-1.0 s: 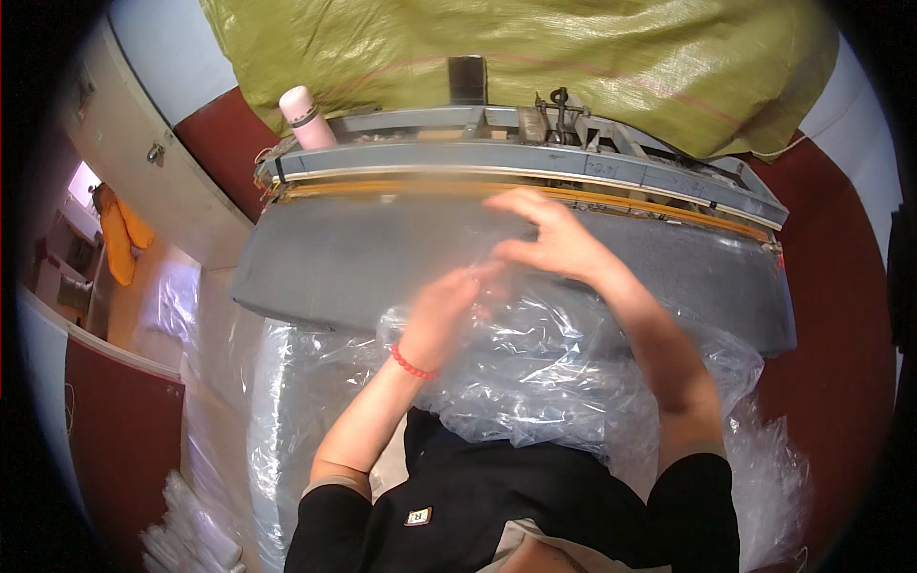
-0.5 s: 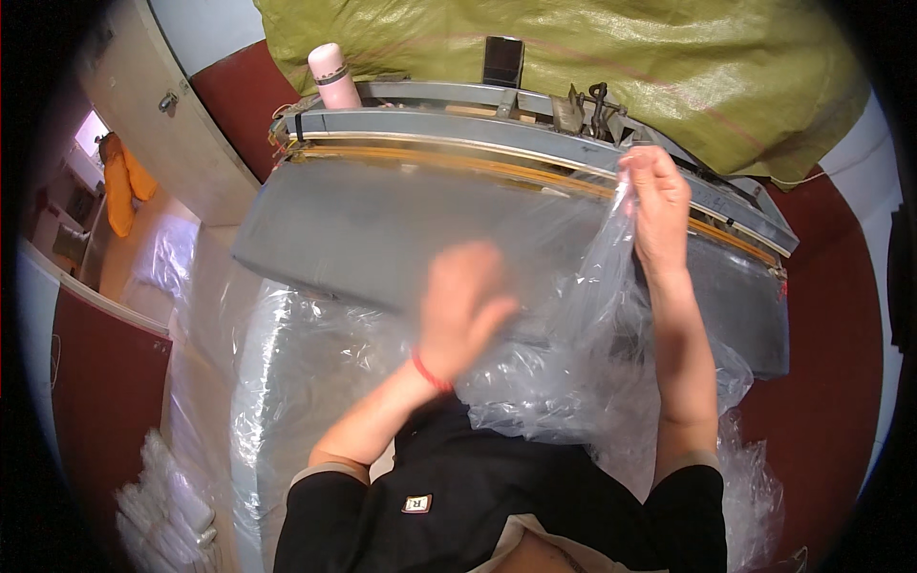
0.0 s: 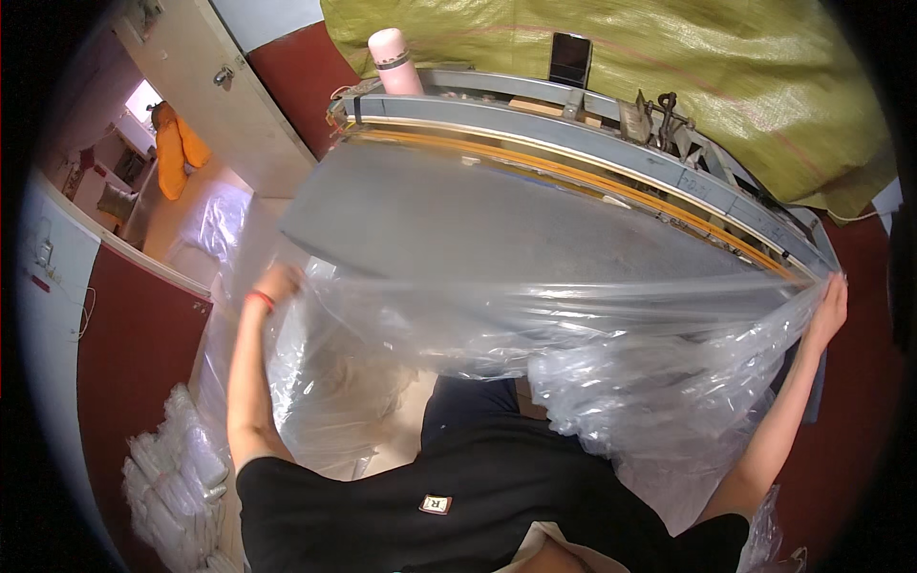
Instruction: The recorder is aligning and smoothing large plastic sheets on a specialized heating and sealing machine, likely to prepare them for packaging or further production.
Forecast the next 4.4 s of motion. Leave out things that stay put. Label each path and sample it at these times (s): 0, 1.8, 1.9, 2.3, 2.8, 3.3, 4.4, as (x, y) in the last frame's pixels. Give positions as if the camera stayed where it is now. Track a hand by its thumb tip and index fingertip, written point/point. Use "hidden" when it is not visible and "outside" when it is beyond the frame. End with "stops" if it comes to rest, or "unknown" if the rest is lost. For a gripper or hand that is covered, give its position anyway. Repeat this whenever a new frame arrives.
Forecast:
large clear plastic sheet: (552, 344) (673, 391) (673, 390) (627, 372) (550, 361) (544, 325) (575, 330)
left hand: (289, 292)/(294, 284) (636, 456)/(646, 448) (622, 461)/(631, 457) (420, 405)/(439, 318) (223, 260)/(214, 230) (449, 257)/(458, 205) (445, 188)/(441, 186)
right hand: (835, 273)/(829, 266) (813, 342)/(809, 351) (813, 341)/(809, 350) (812, 342)/(810, 348) (814, 344)/(811, 349) (815, 349)/(812, 353) (842, 367)/(838, 361)

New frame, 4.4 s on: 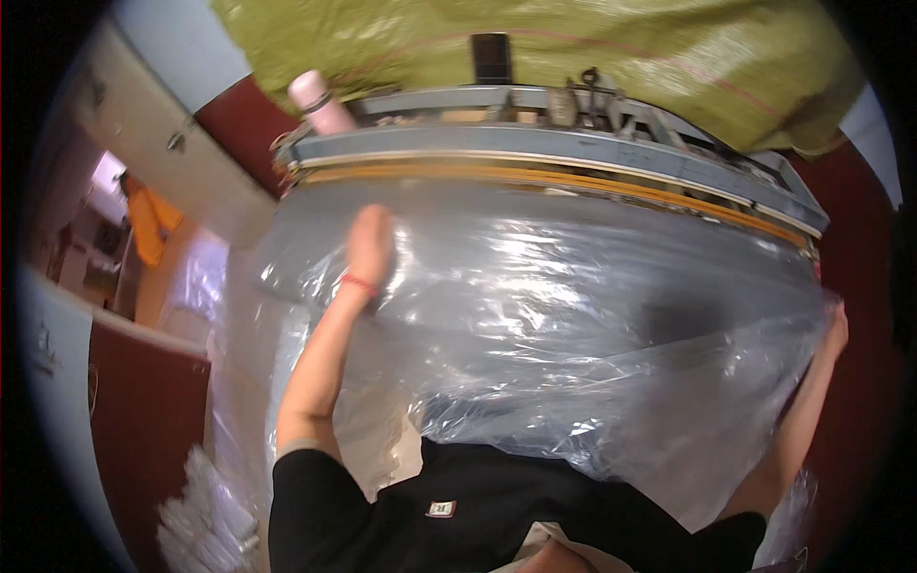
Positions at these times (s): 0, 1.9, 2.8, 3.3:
large clear plastic sheet: (545, 329) (545, 339) (540, 348) (540, 321)
left hand: (390, 217)/(385, 215) (418, 316)/(411, 266) (340, 286)/(333, 268) (342, 278)/(345, 281)
right hand: (840, 304)/(835, 299) (752, 275)/(756, 281) (785, 296)/(789, 305) (790, 305)/(793, 312)

